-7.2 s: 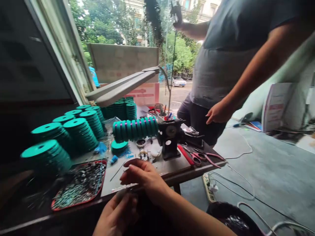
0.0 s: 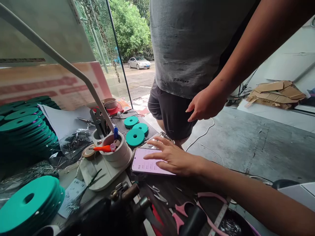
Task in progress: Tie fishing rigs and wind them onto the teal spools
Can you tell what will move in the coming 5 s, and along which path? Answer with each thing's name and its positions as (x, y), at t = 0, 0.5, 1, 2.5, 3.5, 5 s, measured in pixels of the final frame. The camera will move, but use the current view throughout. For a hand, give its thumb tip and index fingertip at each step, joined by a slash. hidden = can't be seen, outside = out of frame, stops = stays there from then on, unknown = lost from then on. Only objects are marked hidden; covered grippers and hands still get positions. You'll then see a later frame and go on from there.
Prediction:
right hand: (157, 164)/(144, 160) (176, 153)/(161, 143) unknown

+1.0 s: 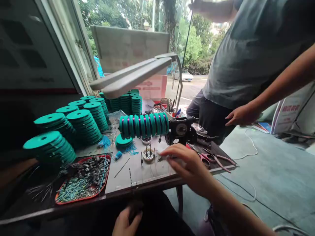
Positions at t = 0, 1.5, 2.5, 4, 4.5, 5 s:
thin fishing line with small beads: (137, 198) (144, 183) (132, 233) (141, 178) (146, 184) (141, 206)
left hand: (142, 210)/(143, 203) (151, 187)/(157, 189) outside (146, 184)/(143, 171) (149, 186)/(151, 199) (145, 219)/(144, 228)
right hand: (168, 159)/(159, 157) (140, 172)/(136, 178) (138, 177)/(140, 181) (140, 168)/(142, 171) (137, 154)/(138, 156) (139, 155)/(140, 159)

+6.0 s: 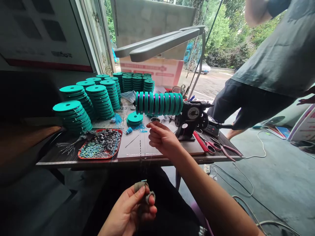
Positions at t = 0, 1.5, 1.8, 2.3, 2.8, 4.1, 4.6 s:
thin fishing line with small beads: (146, 174) (146, 178) (146, 178) (146, 178) (146, 177) (152, 134) (153, 155)
left hand: (148, 187)/(149, 190) (148, 190)/(147, 191) (147, 191)/(147, 191) (146, 192)/(147, 193) (145, 193)/(148, 194) (156, 139)/(156, 139) (156, 166)/(154, 169)

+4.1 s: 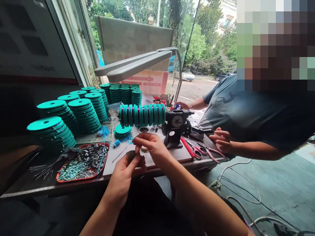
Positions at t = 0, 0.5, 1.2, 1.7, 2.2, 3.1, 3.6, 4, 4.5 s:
thin fishing line with small beads: (138, 148) (140, 171) (141, 174) (141, 175) (140, 174) (140, 171) (143, 174) (149, 151) (142, 153)
left hand: (142, 154)/(143, 153) (143, 182)/(142, 185) (145, 191)/(145, 188) (144, 192)/(145, 190) (144, 190)/(146, 192) (143, 183)/(145, 186) (145, 186)/(143, 178) (152, 156)/(152, 150) (147, 156)/(152, 157)
right hand: (135, 139)/(135, 144) (138, 137)/(137, 140) (138, 137)/(139, 140) (138, 137)/(139, 140) (139, 137)/(139, 140) (141, 137)/(139, 138) (143, 139)/(141, 143) (145, 141)/(142, 148) (144, 142)/(141, 148)

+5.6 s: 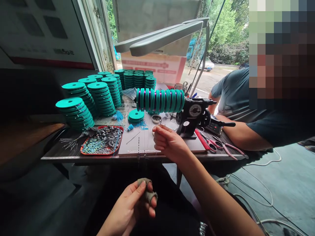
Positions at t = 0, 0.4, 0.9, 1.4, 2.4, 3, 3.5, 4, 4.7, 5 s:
thin fishing line with small beads: (146, 169) (146, 169) (147, 170) (157, 135) (159, 121) (157, 132) (153, 153) (151, 156) (152, 164) (152, 166)
left hand: (147, 181)/(154, 188) (150, 191)/(155, 181) (151, 193)/(156, 184) (159, 141)/(157, 133) (162, 127)/(159, 129) (162, 136)/(161, 136) (155, 164)/(154, 168) (154, 168)/(154, 170) (154, 173)/(155, 176) (155, 175)/(154, 178)
right hand: (156, 127)/(155, 131) (158, 126)/(157, 131) (158, 127)/(156, 130) (158, 122)/(159, 126) (164, 113)/(160, 117) (156, 114)/(157, 118) stops

